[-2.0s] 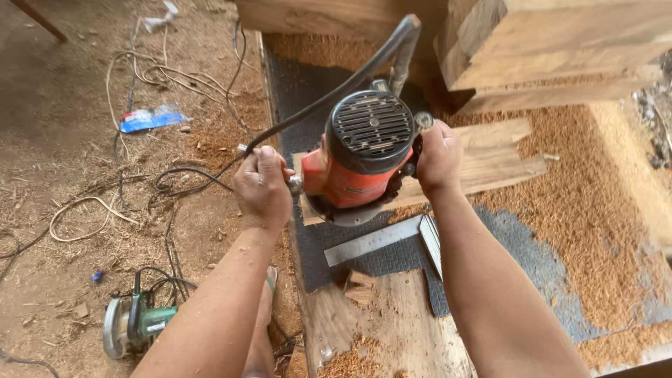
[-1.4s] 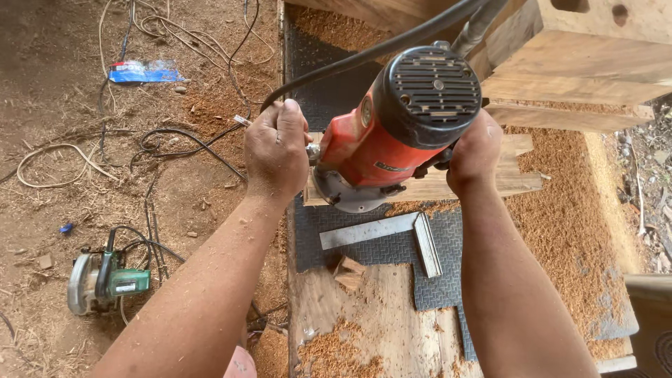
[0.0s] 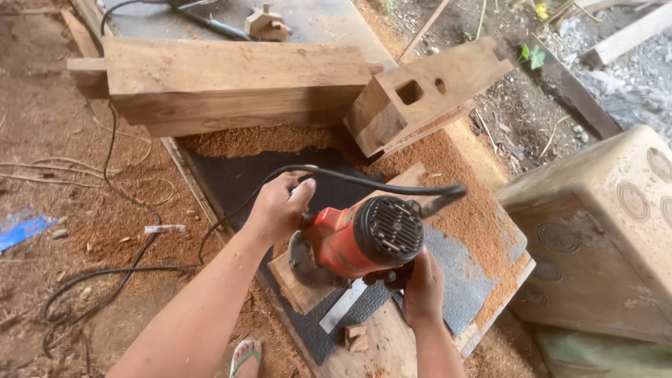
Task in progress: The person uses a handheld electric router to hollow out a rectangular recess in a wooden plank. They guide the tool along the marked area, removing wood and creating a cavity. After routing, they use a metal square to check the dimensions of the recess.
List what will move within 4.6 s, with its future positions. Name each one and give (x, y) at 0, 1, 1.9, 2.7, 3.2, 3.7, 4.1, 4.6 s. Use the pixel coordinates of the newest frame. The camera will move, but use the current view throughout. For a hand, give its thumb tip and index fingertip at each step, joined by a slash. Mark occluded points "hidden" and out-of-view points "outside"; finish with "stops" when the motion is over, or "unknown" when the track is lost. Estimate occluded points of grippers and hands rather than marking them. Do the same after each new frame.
red and black electric router: (357, 242) (366, 255) (362, 259) (361, 263) (362, 262) (360, 263) (358, 266) (359, 273)
left hand: (312, 180)/(310, 185) (309, 190)/(317, 202) (325, 188)/(318, 210) (324, 194)/(318, 212) (323, 192)/(314, 214) (319, 192)/(311, 214) (319, 192)/(312, 214) (318, 199)/(309, 218)
right hand: (423, 242)/(401, 249) (420, 279)/(414, 271) (418, 291)/(403, 291) (426, 294)/(408, 296) (424, 299)/(407, 305) (425, 296)/(410, 304) (425, 296)/(409, 297) (422, 300)/(406, 305)

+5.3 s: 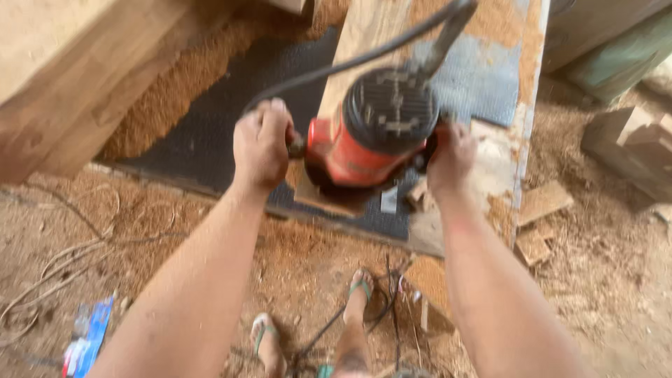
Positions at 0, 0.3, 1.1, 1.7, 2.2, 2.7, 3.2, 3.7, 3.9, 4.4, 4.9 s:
red and black electric router: (370, 139) (376, 112) (373, 115) (376, 119) (379, 138) (376, 118) (377, 117) (379, 120) (381, 124) (379, 149) (375, 118)
left hand: (279, 107)/(290, 131) (274, 78)/(286, 111) (272, 74)/(283, 106) (275, 77)/(285, 108) (282, 100)/(292, 129) (279, 76)/(289, 112) (278, 73)/(289, 107) (279, 75)/(290, 109) (280, 78)/(291, 111) (286, 105)/(296, 133) (277, 73)/(287, 109)
right hand: (443, 118)/(431, 130) (456, 98)/(441, 111) (456, 97)/(448, 114) (459, 97)/(445, 114) (455, 120)/(439, 133) (456, 101)/(447, 117) (458, 97)/(447, 112) (461, 98)/(446, 114) (461, 101)/(447, 116) (459, 122)/(441, 139) (455, 102)/(441, 115)

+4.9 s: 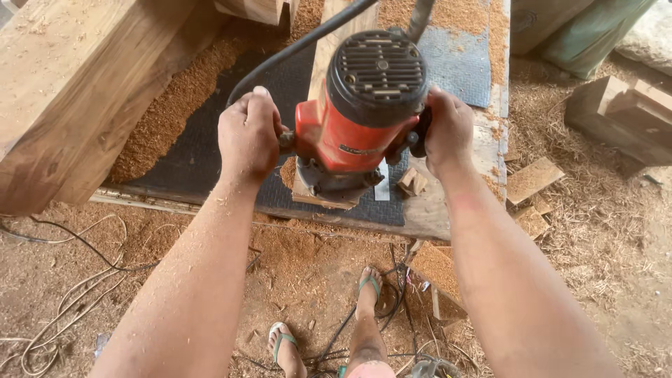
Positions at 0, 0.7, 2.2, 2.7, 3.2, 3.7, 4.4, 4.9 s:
red and black electric router: (359, 122) (358, 119) (357, 124) (357, 116) (360, 123) (365, 151) (357, 112) (356, 114)
left hand: (260, 91)/(274, 124) (260, 88)/(273, 120) (261, 86)/(275, 122) (259, 85)/(274, 120) (262, 91)/(275, 126) (271, 121)/(283, 149) (260, 80)/(273, 116) (260, 82)/(274, 117)
right hand: (434, 97)/(423, 111) (436, 90)/(426, 106) (434, 93)/(422, 109) (436, 88)/(426, 104) (439, 93)/(431, 112) (442, 115)/(426, 131) (434, 85)/(424, 102) (435, 87)/(425, 103)

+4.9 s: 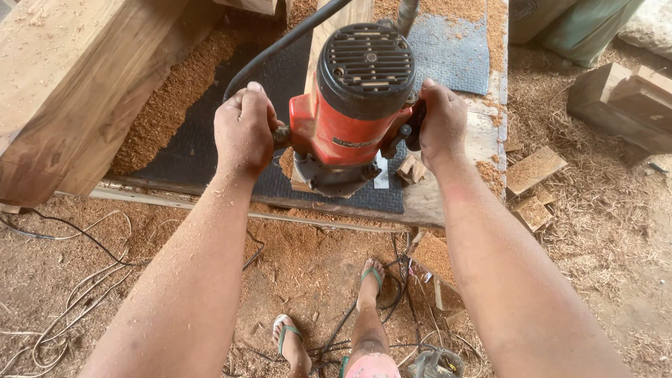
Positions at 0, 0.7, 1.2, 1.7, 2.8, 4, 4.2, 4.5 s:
red and black electric router: (351, 113) (358, 126) (356, 134) (345, 120) (351, 113) (351, 119) (353, 119) (356, 123)
left hand: (254, 84)/(269, 118) (259, 98)/(273, 129) (259, 104)/(273, 134) (256, 76)/(269, 109) (254, 80)/(267, 114) (257, 85)/(269, 119) stops
right hand: (430, 84)/(420, 100) (438, 92)/(424, 109) (432, 99)/(421, 115) (430, 100)/(417, 118) (430, 87)/(419, 107) (432, 96)/(428, 115) stops

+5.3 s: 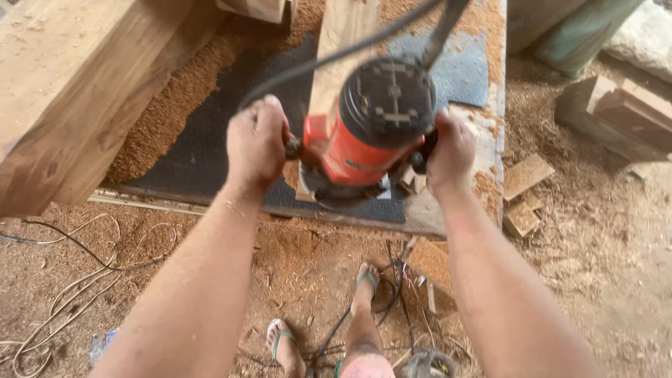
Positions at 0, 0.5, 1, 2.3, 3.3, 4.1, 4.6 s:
red and black electric router: (369, 138) (360, 113) (360, 114) (359, 111) (361, 113) (359, 124) (357, 109)
left hand: (274, 95)/(284, 127) (264, 74)/(277, 111) (265, 79)/(277, 114) (266, 65)/(279, 105) (267, 75)/(278, 111) (267, 84)/(277, 117) (264, 70)/(276, 108)
right hand: (444, 111)/(431, 127) (442, 91)/(431, 109) (442, 93)/(433, 110) (446, 83)/(432, 99) (444, 88)/(433, 106) (442, 99)/(428, 111) (442, 85)/(426, 103)

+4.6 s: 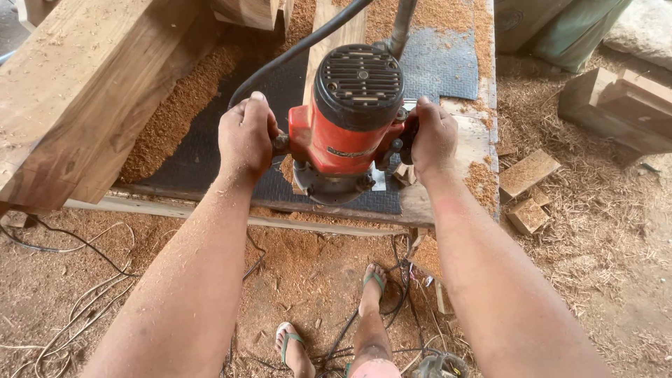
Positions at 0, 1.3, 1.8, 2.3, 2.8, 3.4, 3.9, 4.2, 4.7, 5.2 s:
red and black electric router: (345, 127) (355, 150) (346, 120) (344, 121) (349, 128) (353, 133) (347, 120) (348, 120) (350, 123) (353, 124)
left hand: (258, 96)/(270, 129) (271, 119)/(281, 147) (259, 91)/(271, 124) (256, 92)/(268, 124) (259, 98)/(271, 128) (261, 101)/(272, 132) (252, 90)/(266, 124) (254, 91)/(267, 124) (255, 93)/(268, 126) (259, 96)/(269, 127)
right hand: (426, 101)/(412, 118) (425, 125)/(412, 141) (425, 96)/(414, 114) (425, 97)/(414, 114) (427, 99)/(421, 120) (429, 105)/(415, 122) (427, 95)/(415, 109) (426, 95)/(418, 113) (429, 95)/(421, 114) (429, 97)/(415, 112)

